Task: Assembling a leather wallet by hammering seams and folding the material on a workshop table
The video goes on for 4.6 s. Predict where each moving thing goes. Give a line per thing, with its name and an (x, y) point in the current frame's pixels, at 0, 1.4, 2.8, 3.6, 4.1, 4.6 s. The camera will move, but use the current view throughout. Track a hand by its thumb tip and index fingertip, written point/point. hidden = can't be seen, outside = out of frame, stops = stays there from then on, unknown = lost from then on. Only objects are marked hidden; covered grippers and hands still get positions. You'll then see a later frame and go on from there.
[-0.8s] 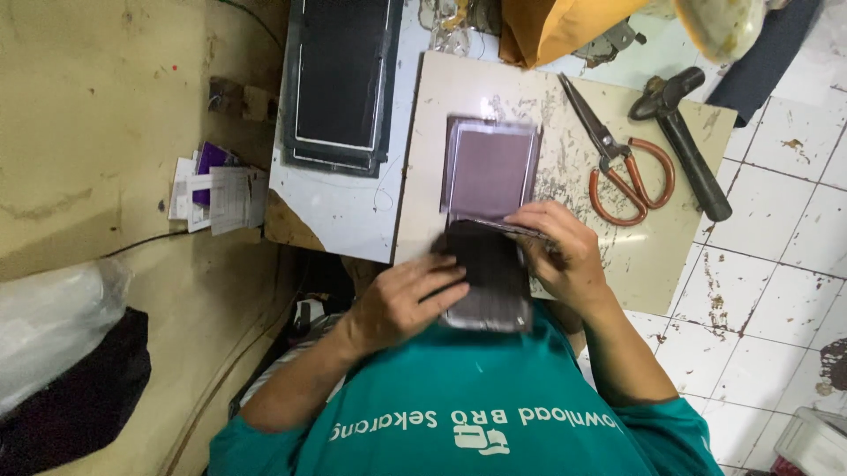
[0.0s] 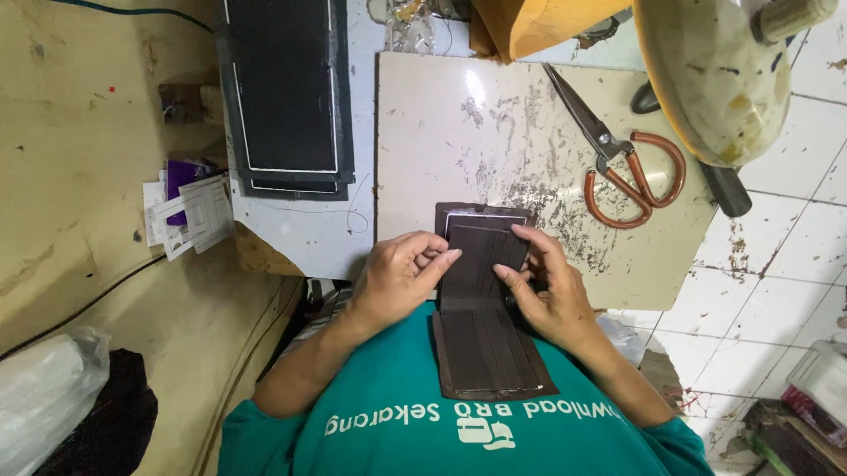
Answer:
left hand: (453, 251)/(448, 251) (450, 240)/(440, 248) (460, 245)/(457, 225) (437, 242)/(451, 224) (439, 270)/(450, 219) (439, 285)/(452, 219)
right hand: (509, 270)/(523, 225) (500, 256)/(511, 215) (511, 257)/(516, 224) (456, 278)/(460, 232) (446, 287)/(450, 243) (454, 284)/(454, 241)

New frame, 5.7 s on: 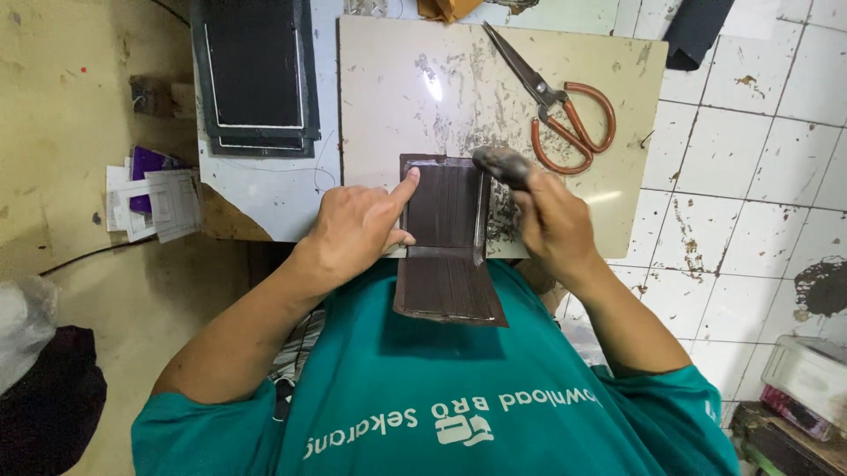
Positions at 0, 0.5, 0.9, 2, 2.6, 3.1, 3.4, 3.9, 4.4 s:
brown leather wallet: (443, 243) (443, 247) (446, 246) (442, 257) (447, 239) (446, 238) (447, 240) (450, 253) (455, 258)
dark metal hammer: (516, 173) (498, 172) (480, 174) (421, 199) (430, 237) (414, 256) (418, 258) (425, 189) (560, 120)
left hand: (405, 243)/(412, 177) (406, 243)/(411, 176) (408, 243)/(412, 175) (394, 266)/(409, 255) (400, 276)/(408, 273) (405, 277)/(392, 287) (400, 278)/(403, 279) (401, 286)/(407, 278) (448, 215)/(452, 173)
right hand: (521, 195)/(511, 174) (499, 188)/(498, 159) (486, 195)/(481, 159) (432, 214)/(422, 188) (446, 246)/(427, 219) (427, 264)/(414, 241) (430, 265)/(417, 243) (439, 204)/(423, 177) (554, 132)/(563, 102)

